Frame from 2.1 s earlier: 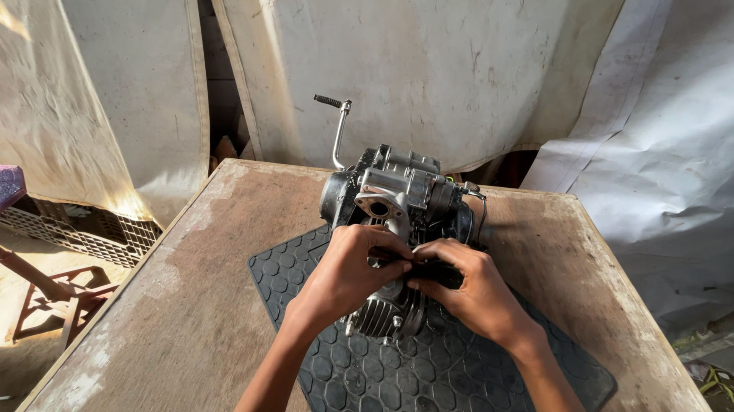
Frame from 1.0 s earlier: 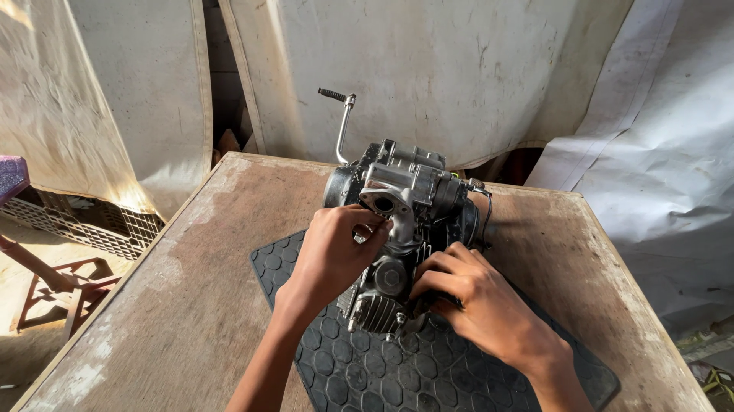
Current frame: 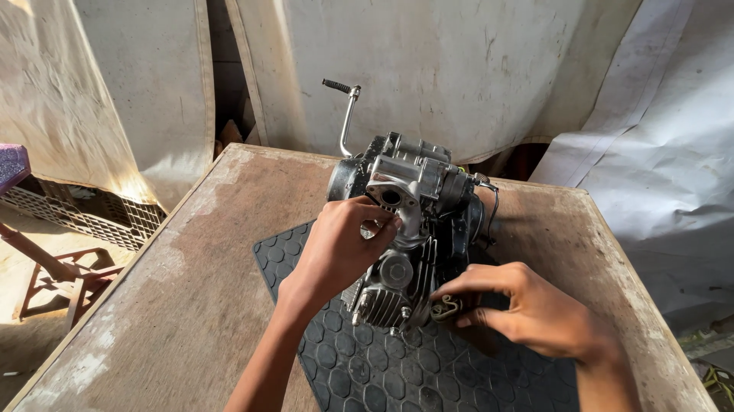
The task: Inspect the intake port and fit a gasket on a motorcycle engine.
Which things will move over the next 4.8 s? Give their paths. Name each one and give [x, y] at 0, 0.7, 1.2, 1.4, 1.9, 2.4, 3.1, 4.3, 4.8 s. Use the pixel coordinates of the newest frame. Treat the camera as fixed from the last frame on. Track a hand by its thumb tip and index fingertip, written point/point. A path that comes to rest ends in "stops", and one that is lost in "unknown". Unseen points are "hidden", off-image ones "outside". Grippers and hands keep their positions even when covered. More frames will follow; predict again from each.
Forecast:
dark olive cloth: [450, 307] [431, 255] [439, 241] [434, 246] [432, 249] [436, 272] [439, 259] [441, 265] [432, 269]
left hand: [391, 230]/[393, 221] [437, 276]/[435, 236] [431, 262]/[430, 216] [438, 269]/[435, 222] [436, 269]/[436, 236] [422, 261]/[438, 236] [420, 265]/[427, 236] [415, 269]/[429, 203] [413, 277]/[425, 231]
right hand: [490, 325]/[437, 302] [439, 244]/[435, 231] [448, 234]/[450, 219] [446, 235]/[448, 219] [444, 237]/[445, 215] [444, 246]/[444, 218] [453, 244]/[449, 219] [445, 254]/[468, 226] [443, 269]/[441, 235]

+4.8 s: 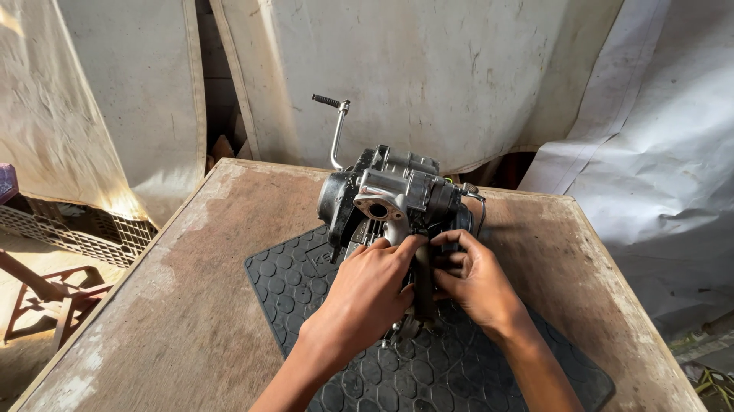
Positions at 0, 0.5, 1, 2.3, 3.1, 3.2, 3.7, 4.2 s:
dark olive cloth: [423, 280] [425, 280] [434, 281] [434, 289] [422, 283] [417, 298] [425, 265] [430, 261]
left hand: [403, 289]/[414, 243] [403, 287]/[420, 241] [417, 286]/[427, 239] [415, 293]/[411, 294] [384, 256]/[390, 249] [376, 241]/[383, 228] [372, 242]/[371, 234] [379, 244]/[367, 253]
right hand: [435, 280]/[432, 246] [431, 287]/[427, 260] [446, 287]/[426, 273] [431, 270]/[433, 248] [423, 269]/[426, 251] [419, 283]/[417, 263] [418, 303]/[421, 262] [420, 305]/[425, 267]

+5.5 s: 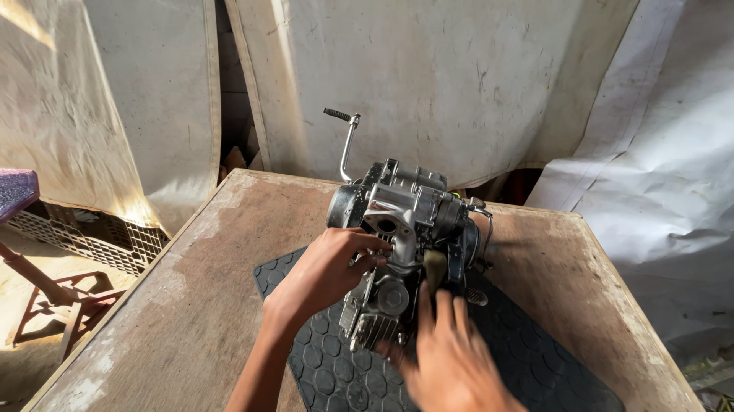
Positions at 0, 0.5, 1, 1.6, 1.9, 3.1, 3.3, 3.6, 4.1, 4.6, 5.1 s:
dark olive cloth: [434, 272] [428, 269] [434, 260] [429, 261] [429, 258] [427, 257] [428, 265] [429, 277] [453, 278] [427, 290] [425, 296]
left hand: [378, 266]/[390, 249] [388, 269]/[384, 245] [388, 269]/[381, 246] [386, 271]/[380, 244] [387, 269]/[380, 243] [377, 269]/[374, 258] [379, 269]/[371, 258] [383, 267]/[375, 254] [386, 271]/[381, 249] [385, 270]/[380, 250] [385, 265]/[386, 232]
right hand: [375, 336]/[427, 284] [377, 331]/[428, 286] [379, 308]/[427, 278] [381, 332]/[426, 274] [378, 329]/[427, 278] [421, 356]/[430, 272] [419, 381]/[426, 276] [422, 361]/[425, 272] [453, 297]/[445, 240] [428, 294]/[438, 241] [419, 329]/[426, 278]

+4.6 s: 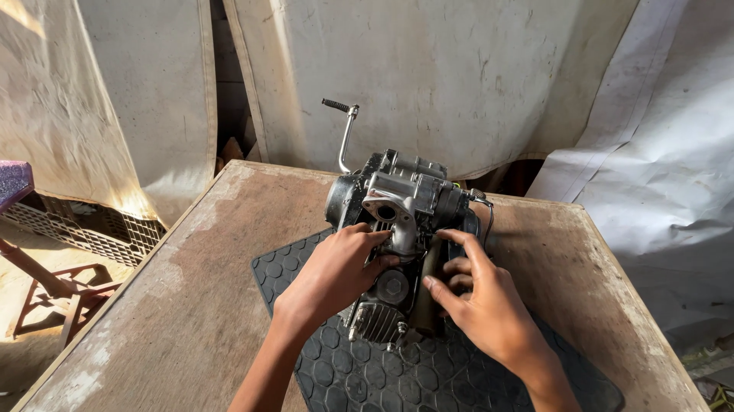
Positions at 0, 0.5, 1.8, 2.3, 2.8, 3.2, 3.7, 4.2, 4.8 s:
dark olive cloth: [430, 286] [428, 292] [428, 279] [435, 265] [433, 265] [435, 263] [436, 276] [435, 286] [432, 320]
left hand: [388, 266]/[382, 245] [387, 260]/[389, 227] [391, 255]/[387, 246] [390, 264]/[391, 232] stops
right hand: [431, 291]/[441, 237] [422, 325]/[429, 274] [383, 389]/[416, 304] outside/[435, 340] outside/[435, 360] [403, 349]/[439, 268] [413, 374]/[436, 281] [417, 378]/[439, 295] [433, 373]/[441, 303]

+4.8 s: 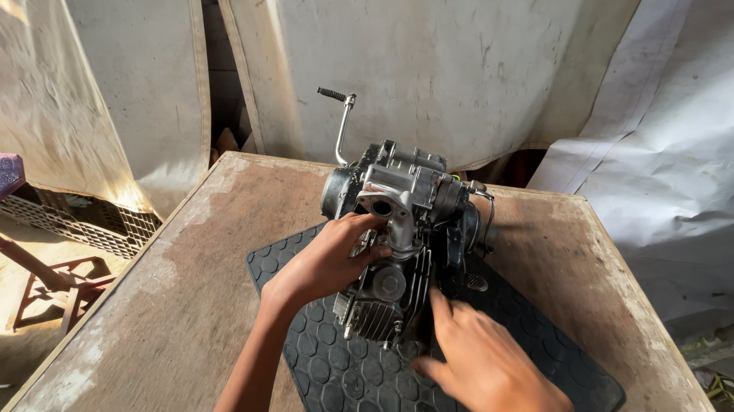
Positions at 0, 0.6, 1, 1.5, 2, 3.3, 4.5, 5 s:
dark olive cloth: [429, 315] [437, 317] [435, 312] [481, 296] [421, 282] [364, 238] [364, 231] [364, 230]
left hand: [384, 256]/[384, 225] [382, 256]/[384, 227] [383, 258]/[376, 233] [454, 302]/[444, 235] [378, 277]/[375, 262] [350, 245]/[345, 239] [361, 236]/[352, 240] [356, 248]/[361, 246]
right hand: [430, 368]/[438, 298] [455, 349]/[440, 299] [455, 334]/[443, 314] [500, 300]/[487, 255] [476, 307]/[473, 258] [457, 283]/[459, 235] [458, 282]/[459, 234] [465, 282]/[461, 234]

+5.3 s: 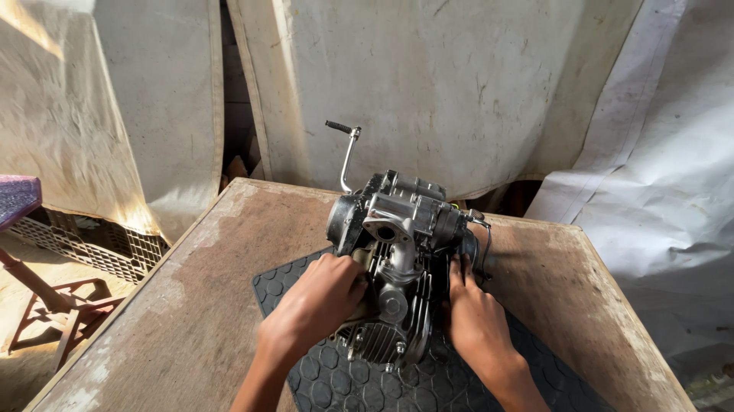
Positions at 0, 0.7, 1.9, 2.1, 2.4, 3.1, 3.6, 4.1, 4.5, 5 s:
dark olive cloth: [362, 275] [371, 272] [371, 269] [366, 268] [365, 274] [367, 270] [375, 256] stops
left hand: [362, 288]/[357, 291] [395, 285]/[378, 245] [368, 268]/[374, 257] [354, 266]/[369, 241] [360, 271]/[370, 244] [373, 281]/[376, 260] [365, 282]/[373, 255] [366, 275]/[375, 252] [369, 282]/[373, 273] [371, 275]/[372, 262]

